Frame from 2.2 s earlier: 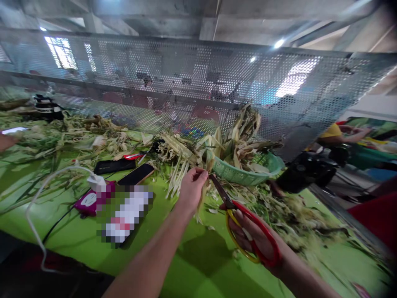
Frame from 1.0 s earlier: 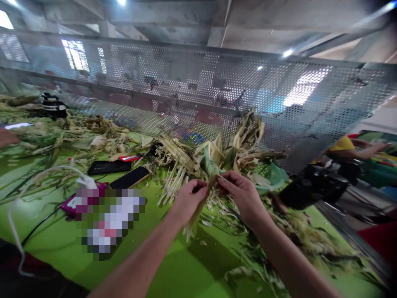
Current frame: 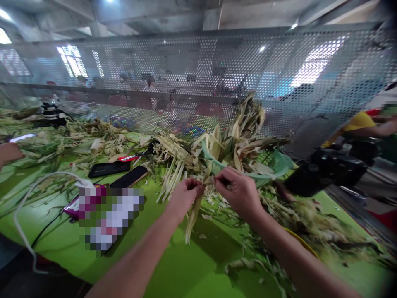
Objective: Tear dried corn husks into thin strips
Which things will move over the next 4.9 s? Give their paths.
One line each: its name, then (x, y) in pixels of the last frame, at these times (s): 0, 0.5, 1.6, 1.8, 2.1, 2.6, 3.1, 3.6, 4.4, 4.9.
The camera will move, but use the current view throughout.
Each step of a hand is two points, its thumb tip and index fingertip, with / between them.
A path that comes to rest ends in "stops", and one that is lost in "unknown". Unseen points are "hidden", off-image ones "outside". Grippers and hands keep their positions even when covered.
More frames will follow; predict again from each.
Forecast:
dried corn husk: (197, 205) (197, 200) (203, 204) (206, 207) (216, 190) (210, 168) (204, 168) (216, 170) (212, 175) (203, 173)
left hand: (207, 186)/(203, 187) (208, 186)/(205, 187) (201, 179)/(198, 182) (201, 179)/(198, 182) (191, 177)/(187, 160) (203, 182)/(206, 189) (200, 176)/(201, 185) (205, 180)/(208, 186) (204, 179)/(205, 183) (198, 175)/(199, 179)
right hand: (216, 179)/(218, 185) (216, 176)/(216, 172) (202, 183)/(203, 188) (203, 181)/(206, 188) (210, 176)/(212, 182) (209, 177)/(211, 177) (202, 182)/(206, 183) (221, 169)/(218, 173) (218, 172)/(224, 179) (213, 172)/(216, 185)

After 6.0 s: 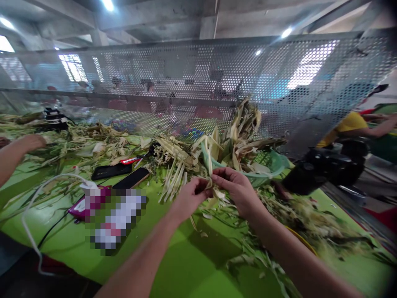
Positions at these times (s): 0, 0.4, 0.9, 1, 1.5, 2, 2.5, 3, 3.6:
dried corn husk: (210, 175) (201, 184) (194, 173) (192, 172) (193, 176) (192, 176) (200, 180) (206, 182) (195, 189)
left hand: (214, 191)/(212, 187) (211, 193)/(211, 193) (194, 172)/(195, 172) (194, 172)/(193, 171) (200, 176)/(200, 174) (198, 175)/(196, 172) (201, 178)/(204, 185) (210, 184)/(214, 187) (194, 175)/(195, 179)
right hand: (210, 176)/(212, 175) (203, 186)/(203, 187) (206, 182)/(208, 180) (203, 184)/(206, 179) (210, 183)/(206, 182) (201, 189)/(196, 185) (208, 178)/(210, 176) (210, 177)/(209, 180) (301, 165)/(308, 169)

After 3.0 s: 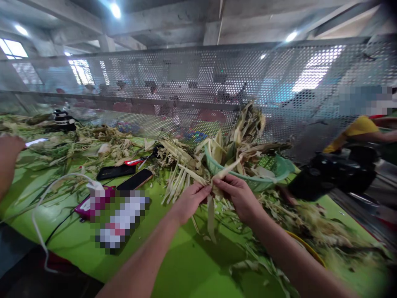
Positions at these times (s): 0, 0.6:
dried corn husk: (211, 185) (200, 192)
left hand: (215, 187)/(219, 190) (198, 177)/(199, 182)
right hand: (214, 180)/(213, 183) (309, 170)/(316, 174)

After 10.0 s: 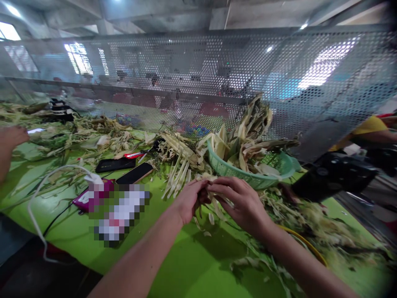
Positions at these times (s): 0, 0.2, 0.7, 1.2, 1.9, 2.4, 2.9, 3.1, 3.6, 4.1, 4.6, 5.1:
dried corn husk: (208, 184) (208, 184) (212, 186) (218, 183) (220, 182) (216, 184) (212, 183) (209, 184) (214, 184) (211, 180) stops
left hand: (210, 180)/(211, 183) (207, 179)/(208, 181) (211, 181)/(211, 185) (224, 188)/(227, 192) (218, 189)/(222, 193) (212, 186)/(214, 184) (209, 181)/(209, 180) (206, 178)/(205, 180) (213, 186)/(218, 188) (211, 182)/(214, 181) (209, 181)/(212, 180) (211, 186)/(213, 184)
right hand: (219, 194)/(208, 188) (223, 194)/(206, 188) (217, 198)/(211, 195) (222, 184)/(223, 185) (223, 183)/(225, 189) (216, 187)/(216, 185) (215, 189)/(221, 188) (214, 193)/(219, 191) (231, 177)/(222, 177) (224, 183)/(223, 177) (218, 184)/(214, 189) (229, 179)/(227, 174)

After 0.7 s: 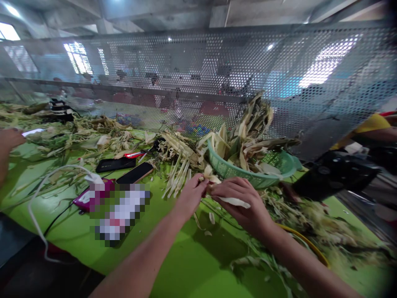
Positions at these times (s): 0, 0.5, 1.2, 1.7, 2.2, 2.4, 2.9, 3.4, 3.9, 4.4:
dried corn husk: (212, 185) (219, 182) (220, 182) (217, 183) (213, 182) (210, 183) (214, 183) (211, 179) stops
left hand: (212, 180)/(212, 184) (225, 188)/(227, 191) (218, 188)/(222, 192) (213, 185)/(215, 183) (210, 180)/(210, 180) (206, 178)/(205, 179) (213, 185)/(218, 187) (212, 181)/(214, 180) (209, 181)/(213, 180) (211, 185)/(213, 183)
right hand: (218, 197)/(211, 194) (222, 183)/(223, 184) (223, 182)/(225, 188) (216, 186)/(217, 185) (215, 189)/(222, 187) (214, 193)/(220, 191) (232, 176)/(222, 176) (224, 182)/(224, 176) (219, 183)/(215, 188) (229, 178)/(227, 173)

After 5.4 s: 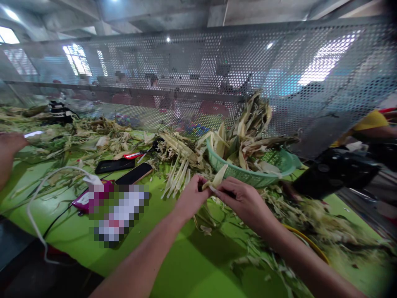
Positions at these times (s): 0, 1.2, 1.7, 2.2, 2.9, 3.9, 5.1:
dried corn husk: (213, 185) (212, 186) (212, 187) (210, 191) (226, 193) (216, 188) (211, 181)
left hand: (215, 189)/(208, 185) (214, 192)/(209, 187) (218, 196)/(213, 191) (217, 205)/(215, 177) (227, 207)/(230, 208) (221, 187)/(222, 189) (210, 179)/(209, 182)
right hand: (215, 190)/(221, 200) (220, 189)/(215, 186) (219, 189)/(216, 186) (215, 193)/(211, 191) (226, 177)/(227, 176) (222, 182)/(221, 184) (222, 180)/(224, 184)

